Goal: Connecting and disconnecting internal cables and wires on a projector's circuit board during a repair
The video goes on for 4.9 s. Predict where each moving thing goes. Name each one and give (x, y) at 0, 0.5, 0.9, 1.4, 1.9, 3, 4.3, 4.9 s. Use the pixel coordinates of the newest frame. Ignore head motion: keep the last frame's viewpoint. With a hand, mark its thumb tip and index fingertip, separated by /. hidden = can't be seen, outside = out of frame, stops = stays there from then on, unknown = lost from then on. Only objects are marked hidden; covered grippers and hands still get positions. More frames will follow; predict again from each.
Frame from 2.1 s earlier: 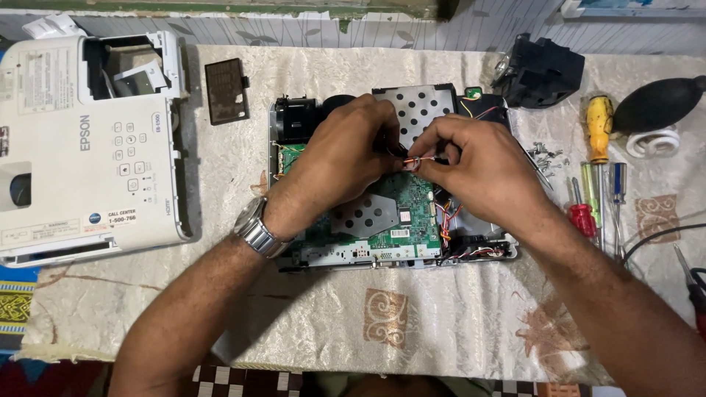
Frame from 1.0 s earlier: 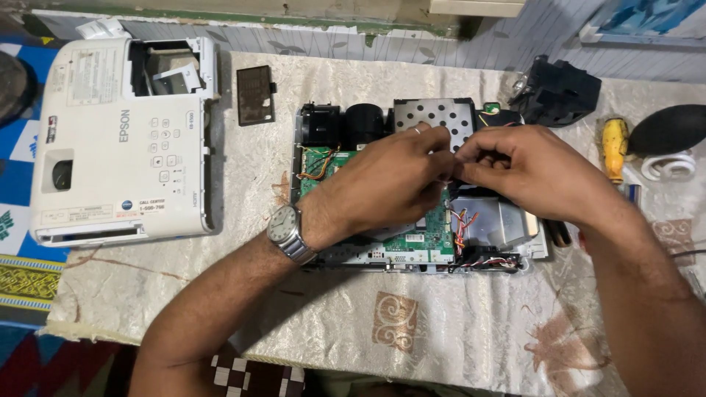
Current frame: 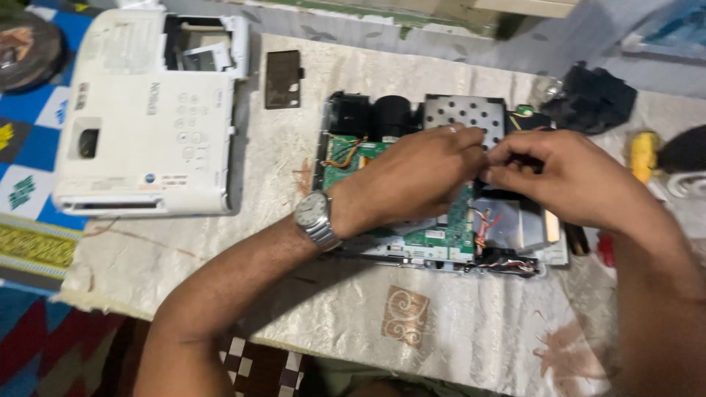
left hand: (457, 177)/(473, 170) (463, 173)/(476, 163) (470, 178)/(487, 168) (482, 185)/(471, 185) (489, 190)/(482, 184) (464, 178)/(468, 179) (507, 174)/(501, 184) (496, 167)/(508, 165)
right hand: (487, 180)/(482, 178) (484, 182)/(481, 180) (486, 182)/(491, 186) (493, 185)/(490, 184) (494, 185)/(493, 190) (481, 187)/(476, 183) (507, 176)/(508, 188) (541, 151)/(515, 138)

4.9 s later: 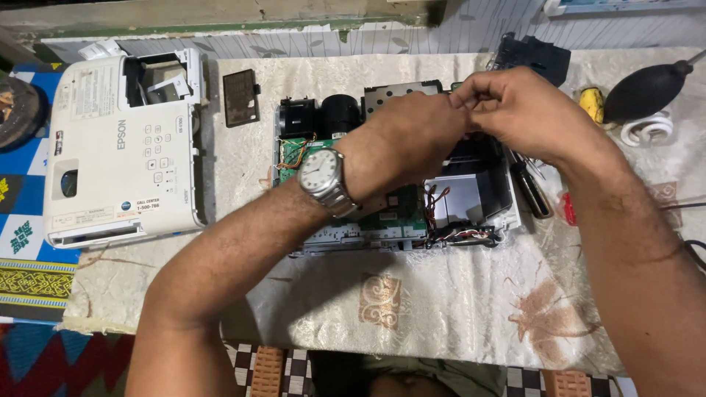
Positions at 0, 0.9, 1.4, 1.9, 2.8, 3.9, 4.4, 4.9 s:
left hand: (434, 142)/(449, 139) (398, 159)/(398, 155) (403, 166)/(405, 157) (406, 160)/(405, 151) (407, 163)/(407, 157) (391, 199)/(406, 178) (413, 191)/(414, 184) (418, 189)/(446, 172)
right hand: (471, 120)/(447, 111) (442, 122)/(433, 122) (440, 129)/(430, 127) (425, 162)/(428, 155) (424, 163)/(430, 154) (433, 198)/(425, 183) (436, 190)/(429, 194) (453, 188)/(452, 192)

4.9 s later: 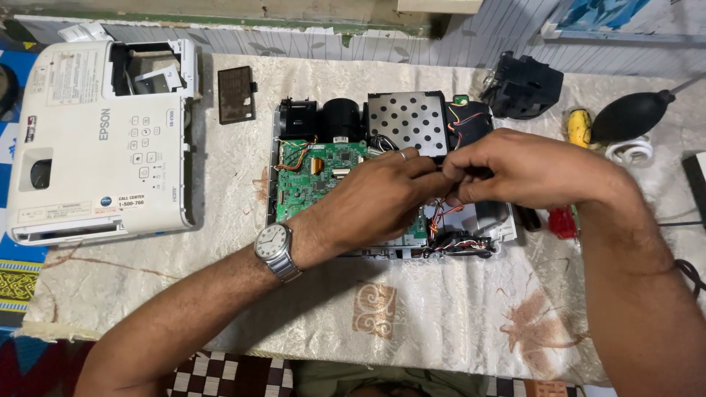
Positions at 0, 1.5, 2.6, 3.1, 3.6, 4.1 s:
left hand: (423, 199)/(452, 183) (399, 239)/(422, 212) (403, 243)/(415, 211) (405, 246)/(413, 213) (388, 240)/(411, 208) (382, 215)/(404, 204)
right hand: (457, 199)/(455, 203) (427, 199)/(417, 201) (440, 195)/(418, 198) (424, 197)/(411, 197) (435, 196)/(412, 196) (418, 201)/(412, 196)

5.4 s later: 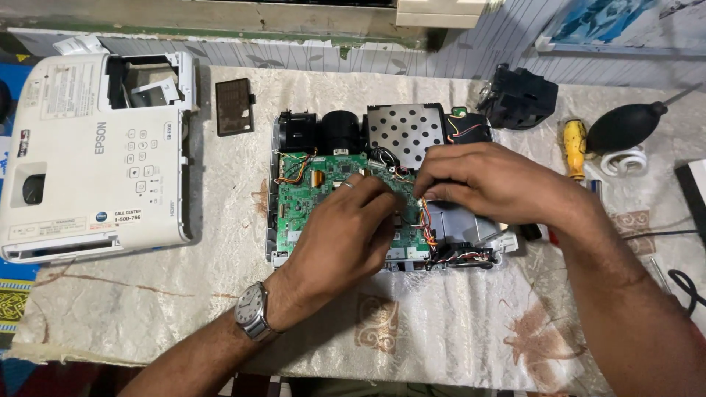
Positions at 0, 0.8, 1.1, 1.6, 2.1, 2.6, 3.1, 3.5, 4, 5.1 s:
left hand: (391, 227)/(398, 211) (423, 202)/(405, 200) (417, 208)/(406, 201) (417, 202)/(406, 200) (420, 204)/(406, 202) (427, 202)/(413, 200) (428, 201)/(417, 201) (412, 201)/(405, 198) (409, 218)/(413, 214) (404, 224)/(419, 218)
right hand: (429, 197)/(416, 195) (428, 196)/(428, 197) (434, 193)/(426, 190) (433, 199)/(422, 194) (433, 199)/(422, 195) (432, 197)/(426, 195) (431, 199)/(424, 195) (435, 199)/(427, 196) (434, 230)/(429, 219) (431, 236)/(418, 209)

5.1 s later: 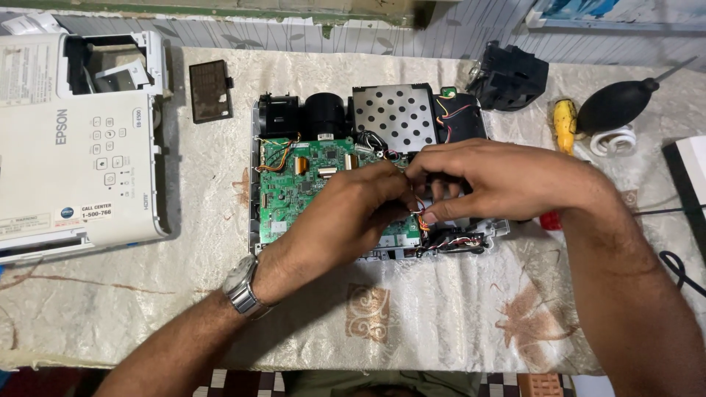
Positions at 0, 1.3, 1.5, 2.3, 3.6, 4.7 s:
red, orange and white wire bundle: (421, 218) (425, 222) (427, 222) (427, 227) (413, 215) (399, 220)
left hand: (398, 211)/(414, 204) (373, 225)/(417, 217) (381, 226)/(426, 217) (384, 222)/(432, 199) (280, 153)/(284, 126) (235, 150)/(233, 136)
right hand: (425, 222)/(412, 194) (429, 221)/(406, 191) (428, 221)/(407, 194) (455, 206)/(406, 186) (412, 209)/(412, 202) (273, 161)/(268, 135)

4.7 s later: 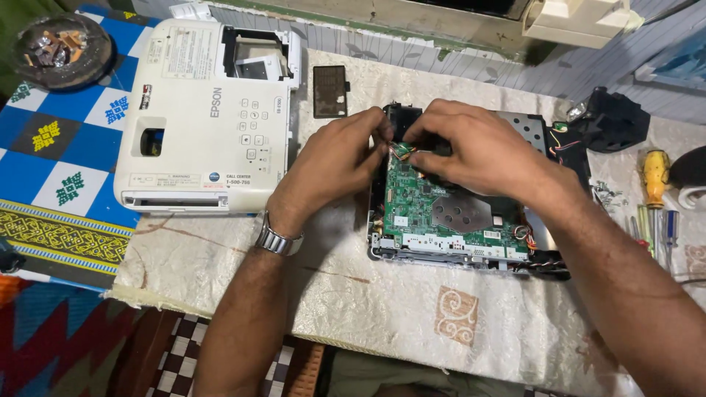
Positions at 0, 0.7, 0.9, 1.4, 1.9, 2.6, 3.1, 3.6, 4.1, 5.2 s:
yellow and orange wire bundle: (398, 152) (399, 145) (394, 139) (393, 142) (395, 139) (390, 142) (384, 143) (386, 137) (386, 137) (389, 153)
left hand: (382, 149)/(384, 137) (386, 146)/(380, 140) (386, 150)/(382, 143) (391, 159)/(390, 160) (393, 156)/(392, 166) (390, 149)/(391, 157) (383, 155)/(385, 156) (388, 146)/(385, 147) (392, 157)/(389, 148) (367, 146)/(377, 144)
right hand: (412, 164)/(407, 141) (415, 143)/(417, 145) (413, 146)/(416, 145) (408, 150)/(410, 155) (405, 150)/(417, 157) (405, 167)/(404, 162) (402, 152)/(408, 153) (399, 162)/(414, 160) (396, 160)/(407, 161) (404, 144)/(399, 139)

